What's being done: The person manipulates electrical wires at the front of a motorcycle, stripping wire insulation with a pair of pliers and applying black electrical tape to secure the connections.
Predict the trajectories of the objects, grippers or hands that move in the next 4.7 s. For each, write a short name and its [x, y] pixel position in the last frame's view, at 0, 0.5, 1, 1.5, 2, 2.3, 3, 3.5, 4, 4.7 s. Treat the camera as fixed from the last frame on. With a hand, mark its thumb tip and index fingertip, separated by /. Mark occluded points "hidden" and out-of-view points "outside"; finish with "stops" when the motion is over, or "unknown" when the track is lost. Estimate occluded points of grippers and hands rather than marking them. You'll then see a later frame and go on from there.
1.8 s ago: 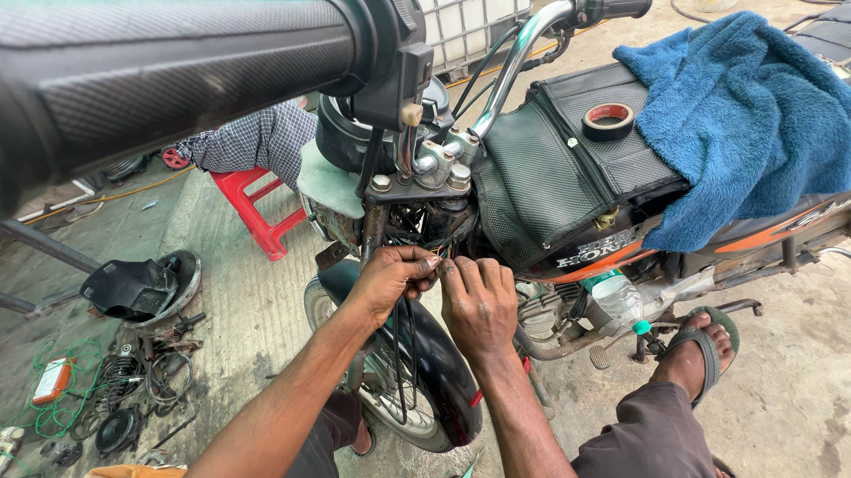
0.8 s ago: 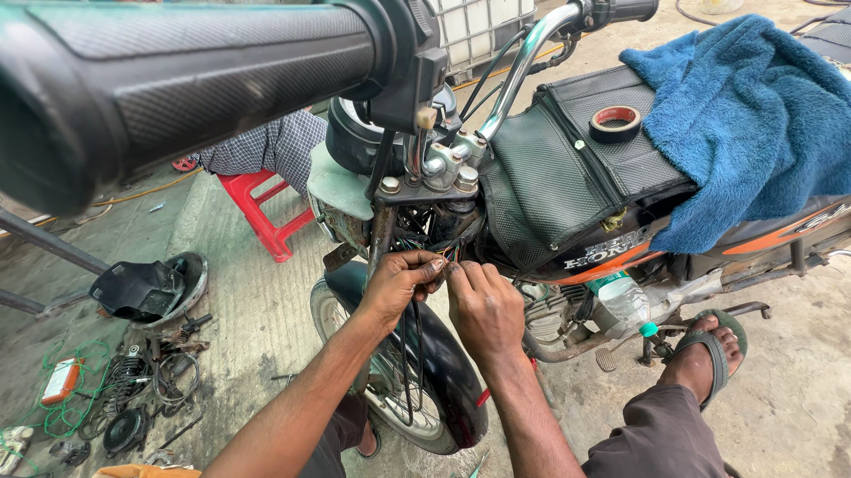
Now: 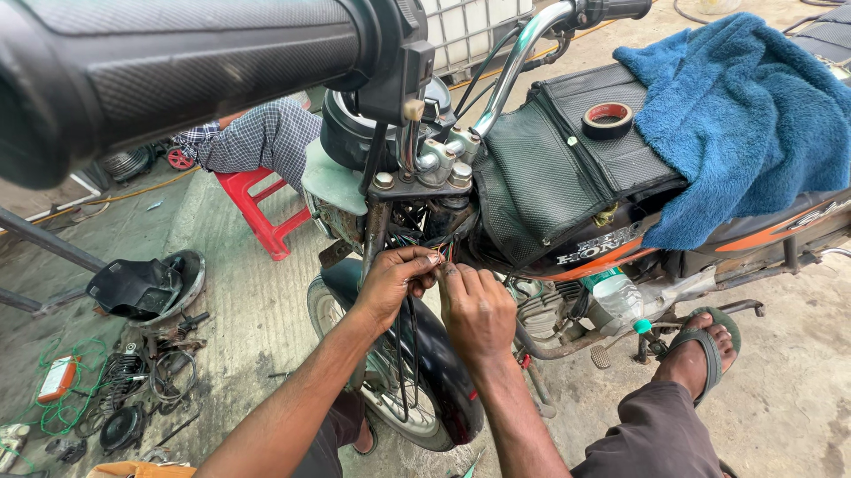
left hand: [431, 258]/[441, 262] [430, 259]/[440, 261] [433, 260]/[443, 263] [434, 261]/[443, 262] [431, 274]/[444, 266] [428, 278]/[438, 272] [425, 280]/[438, 274] [427, 283]/[439, 274] stops
right hand: [446, 273]/[453, 268] [450, 265]/[447, 268] [449, 270]/[454, 271] [466, 264]/[466, 261] [448, 266]/[446, 268] [461, 271]/[463, 264] [454, 272]/[452, 271] [443, 270]/[441, 278] [449, 277]/[452, 272] [453, 272]/[458, 270]

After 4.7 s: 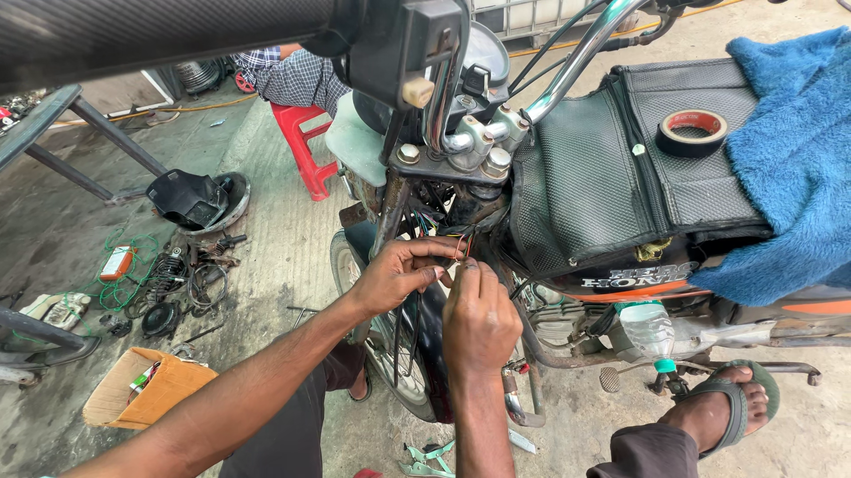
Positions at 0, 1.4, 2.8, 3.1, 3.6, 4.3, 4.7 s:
roll of black electrical tape: [691, 131] [691, 131] [691, 131] [691, 131] [661, 124] [443, 296] [428, 345]
left hand: [442, 275]/[460, 256] [440, 277]/[458, 254] [449, 265]/[455, 258] [447, 262]/[452, 256] [443, 265]/[446, 248] [432, 309]/[440, 297] [422, 355]/[431, 346]
right hand: [468, 267]/[475, 266] [471, 268]/[478, 261] [463, 266]/[463, 260] [504, 246]/[511, 246] [622, 163]/[634, 156] [437, 325]/[440, 314] [436, 354]/[444, 334]

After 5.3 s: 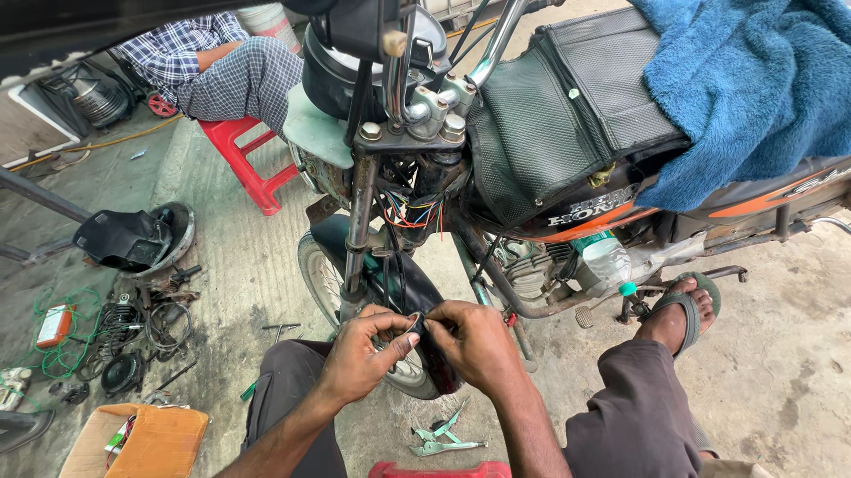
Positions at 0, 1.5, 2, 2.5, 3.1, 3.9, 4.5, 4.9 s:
roll of black electrical tape: [415, 327] [419, 336] [412, 287] [444, 259] [479, 311] [477, 313] [559, 168] [597, 67]
left hand: [415, 342]/[415, 323] [415, 364]/[414, 347] [418, 291]/[404, 280] [461, 247]/[464, 224] [499, 301]/[511, 288] [500, 309]/[507, 319] [550, 152]/[562, 141] [579, 40]/[578, 35]
right hand: [429, 327]/[429, 321] [475, 308]/[473, 314] [506, 299]/[498, 302] [531, 313]/[530, 284] [477, 348]/[483, 317] [496, 335]/[494, 321] [435, 413]/[435, 404] [468, 372]/[468, 358]

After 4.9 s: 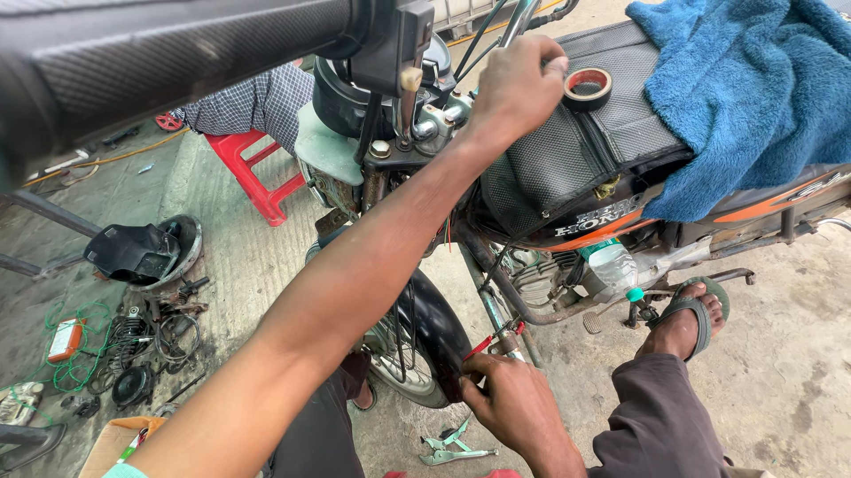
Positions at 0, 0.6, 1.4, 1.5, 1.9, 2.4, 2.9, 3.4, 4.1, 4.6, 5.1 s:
bunch of thin coloured wires: [413, 232] [413, 232] [423, 230] [426, 230] stops
short strip of black tape: hidden [449, 286] [453, 261] [455, 255] [444, 255] [436, 256] [435, 254] [423, 244] [420, 244] [430, 251] [433, 251]
left hand: [564, 61]/[563, 56] [441, 296]/[446, 281] [421, 254]/[423, 250] [425, 245]/[417, 230] [424, 230]/[424, 229] [417, 233]/[430, 233] [421, 230]/[429, 234] [413, 223]/[419, 229] [411, 223]/[420, 233] [428, 238]/[429, 243] [431, 241]/[430, 241]
right hand: [464, 384]/[464, 370] [455, 277]/[450, 266] [453, 253]/[449, 250] [457, 242]/[454, 241] [443, 240]/[442, 239] [433, 238]/[430, 236] [431, 237]/[431, 235] [433, 236]/[426, 235] [432, 238]/[428, 242] [439, 246]/[435, 250] [440, 249]/[437, 252]

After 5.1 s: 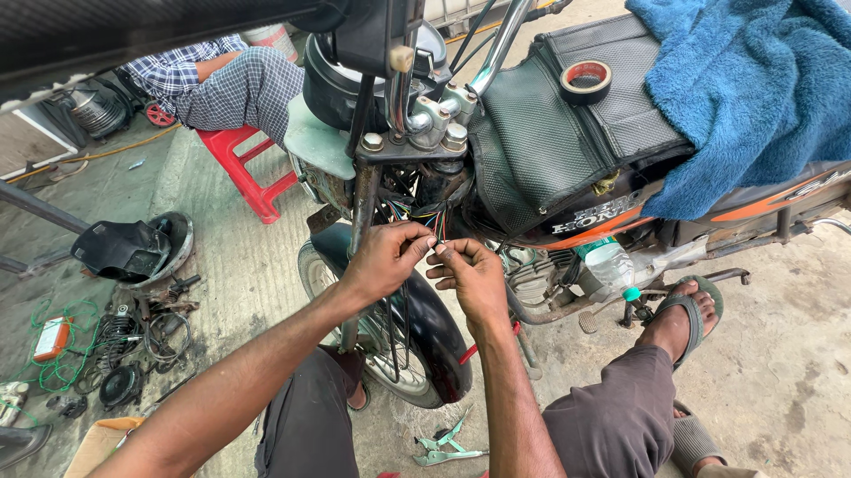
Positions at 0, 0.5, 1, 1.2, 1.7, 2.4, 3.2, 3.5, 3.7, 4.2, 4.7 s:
short strip of black tape: [433, 248] [427, 248] [427, 249] [421, 250] [415, 241] [411, 242] [421, 245] stops
left hand: [431, 239]/[430, 239] [423, 240]/[423, 233] [422, 247]/[429, 235] [424, 253]/[427, 237] [422, 241]/[423, 246] [407, 236]/[412, 227] [420, 239]/[426, 233] [419, 235]/[425, 241] [421, 237]/[427, 245] [416, 235]/[424, 234] [415, 247]/[420, 233]
right hand: [441, 247]/[438, 250] [435, 247]/[431, 249] [434, 246]/[431, 247] [431, 244]/[429, 247] [425, 231]/[421, 233] [416, 232]/[415, 236] [427, 250]/[425, 242] [439, 247]/[438, 237] [428, 248]/[425, 249] [428, 249]/[424, 249] [435, 236]/[430, 244]

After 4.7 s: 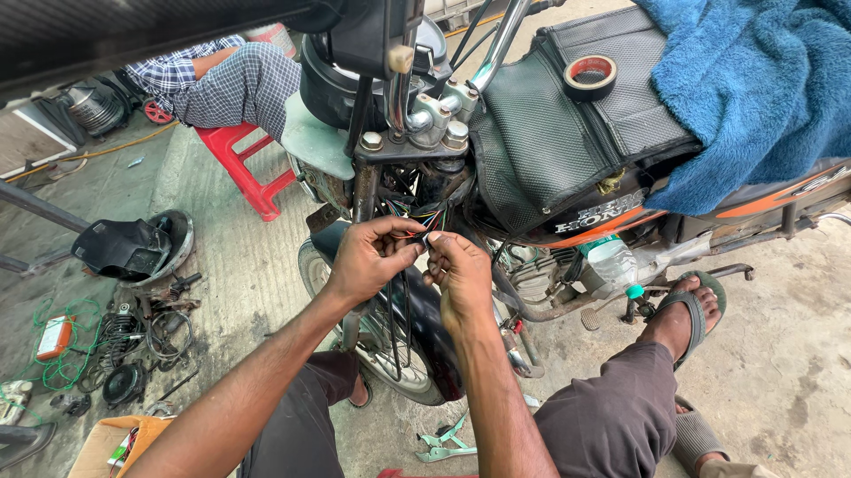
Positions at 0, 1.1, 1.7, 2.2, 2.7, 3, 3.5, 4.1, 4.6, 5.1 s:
left hand: [417, 245]/[422, 231] [413, 227]/[416, 217] [420, 227]/[424, 226] [420, 227]/[423, 238] [424, 228]/[421, 231] [423, 233]/[427, 234] [420, 234]/[421, 227] [411, 237]/[414, 227] [424, 236]/[426, 229] [427, 234]/[434, 238]
right hand: [437, 233]/[432, 241] [433, 228]/[424, 237] [434, 244]/[427, 231] [448, 226]/[421, 233] [436, 238]/[433, 240] [433, 244]/[430, 247] [429, 216]/[424, 229] [424, 220]/[421, 232] [441, 222]/[432, 241] [438, 235]/[437, 237]

